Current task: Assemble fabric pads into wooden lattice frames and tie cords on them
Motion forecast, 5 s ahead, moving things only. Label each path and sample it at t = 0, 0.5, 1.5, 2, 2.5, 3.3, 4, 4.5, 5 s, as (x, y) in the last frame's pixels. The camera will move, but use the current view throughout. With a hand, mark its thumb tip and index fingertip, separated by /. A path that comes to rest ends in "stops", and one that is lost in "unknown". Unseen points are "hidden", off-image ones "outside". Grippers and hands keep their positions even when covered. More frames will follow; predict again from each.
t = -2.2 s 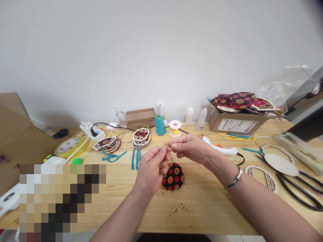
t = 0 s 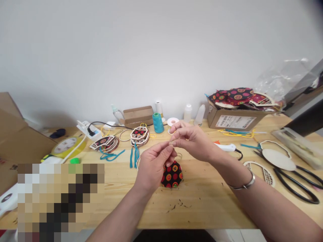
large black scissors: (293, 178) (293, 178) (289, 179) hidden hidden (179, 187) (178, 183) (178, 185) (191, 185)
bunch of green cord: (171, 145) (168, 148) (155, 169) (154, 171) (158, 173) (163, 164) stops
plain wooden disc: (279, 160) (279, 160) (279, 160) hidden hidden (259, 167) stops
left hand: (174, 146)/(176, 145) (169, 151)/(172, 153) (154, 174)/(157, 178) (153, 174)/(156, 181) (156, 174)/(161, 179) (161, 170)/(165, 164) (162, 173)/(167, 164) (162, 171)/(166, 165) (161, 170)/(165, 166)
right hand: (170, 142)/(172, 146) (167, 144)/(169, 148) (293, 176)/(293, 181) unknown

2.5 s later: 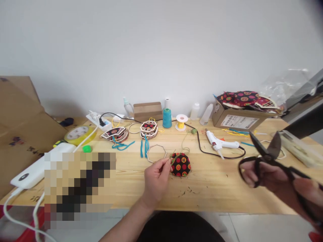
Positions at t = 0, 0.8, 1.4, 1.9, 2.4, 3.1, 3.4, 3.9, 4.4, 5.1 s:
large black scissors: hidden (200, 166) (199, 164) (195, 167) (207, 168) (236, 166) (239, 165) stops
bunch of green cord: (171, 160) (174, 153) (176, 152) (176, 152) (175, 153) (169, 149) (165, 147) (170, 151) (176, 156) (190, 136)
white hot glue gun: (220, 143) (220, 143) (220, 143) (220, 143) (220, 143) (220, 143) (213, 141) (217, 134) stops
left hand: (170, 160)/(173, 166) (173, 158)/(176, 153) (174, 161)/(179, 153) (174, 159)/(177, 154) (173, 158)/(176, 154) (168, 153)/(170, 160) (164, 152)/(167, 152) (169, 154)/(172, 160) (176, 159)/(180, 161) (171, 154)/(171, 147)

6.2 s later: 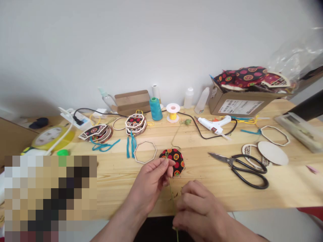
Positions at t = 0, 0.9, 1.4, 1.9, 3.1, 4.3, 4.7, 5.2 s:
large black scissors: (241, 167) (241, 167) (234, 164) (224, 172) (194, 177) (194, 172) stops
bunch of green cord: (171, 188) (164, 193) (165, 190) stops
left hand: (172, 159)/(174, 164) (170, 160)/(173, 164) (168, 158)/(170, 158) (166, 158)/(169, 161) (168, 161)/(167, 171) (170, 155)/(170, 163) stops
right hand: (174, 216)/(175, 224) (189, 209)/(180, 211) (247, 172)/(234, 159) (225, 177)/(222, 167) (182, 181)/(200, 183) (182, 175)/(200, 177) stops

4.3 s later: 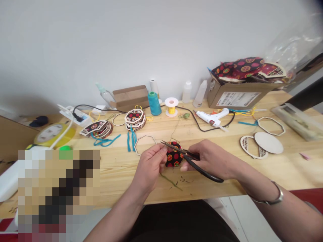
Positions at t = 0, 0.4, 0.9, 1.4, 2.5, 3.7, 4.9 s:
large black scissors: (191, 159) (192, 159) (191, 159) (191, 159) (196, 156) (196, 162) (197, 161)
right hand: (181, 164)/(198, 165) (181, 164)/(199, 166) (181, 164)/(199, 166) (181, 165)/(200, 166) (184, 162)/(201, 163) (185, 169)/(201, 167) (185, 167)/(200, 169)

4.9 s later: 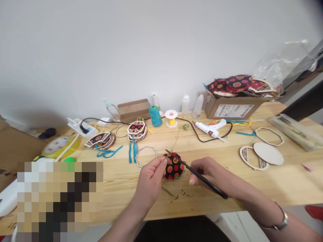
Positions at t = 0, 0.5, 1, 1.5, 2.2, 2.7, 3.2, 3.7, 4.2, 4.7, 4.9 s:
large black scissors: (196, 173) (202, 177) (202, 180) (199, 180) (200, 179) (217, 171) (240, 162) (242, 155) stops
bunch of green cord: (165, 188) (167, 187) (169, 157) (170, 158) (170, 157) (163, 182) (163, 180) (162, 182) (165, 180) (172, 157) (173, 160)
left hand: (168, 160)/(170, 168) (170, 158)/(175, 159) (169, 160)/(173, 168) (169, 163)/(172, 162) (169, 164)/(172, 159) (165, 159)/(169, 157) (148, 150)/(169, 150) (141, 153)/(166, 152) (147, 148)/(163, 143) (174, 138)/(178, 138) (178, 145)/(179, 145)
right hand: (185, 179)/(200, 181) (201, 172)/(200, 204) (200, 174)/(198, 208) (199, 172)/(196, 208) (204, 168)/(197, 207) (207, 174)/(223, 182) (242, 163)/(252, 170) (184, 146)/(182, 147) (167, 154)/(168, 158) (172, 139)/(176, 142) (173, 139)/(176, 142)

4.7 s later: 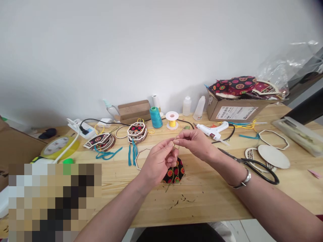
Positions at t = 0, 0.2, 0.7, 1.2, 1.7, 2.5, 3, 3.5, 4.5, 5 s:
bunch of green cord: (172, 161) (173, 164) (166, 160) (167, 162) (171, 157) (182, 137) (177, 158) (170, 155) (163, 163) (175, 151)
left hand: (174, 141)/(178, 141) (178, 148)/(179, 148) (166, 141)/(166, 143) (168, 143)/(168, 145) (176, 149)/(177, 153) (172, 147)/(174, 152) (174, 149)/(179, 155) (172, 145)/(173, 150) (172, 146)/(175, 151) (177, 149)/(180, 156)
right hand: (172, 142)/(176, 145) (173, 142)/(176, 145) (179, 153)/(178, 156) (192, 132)/(186, 132) (173, 146)/(174, 148) (201, 115)/(206, 123) (188, 127)/(190, 132) (172, 163)/(172, 169) (175, 140)/(177, 147) (174, 144)/(179, 149)

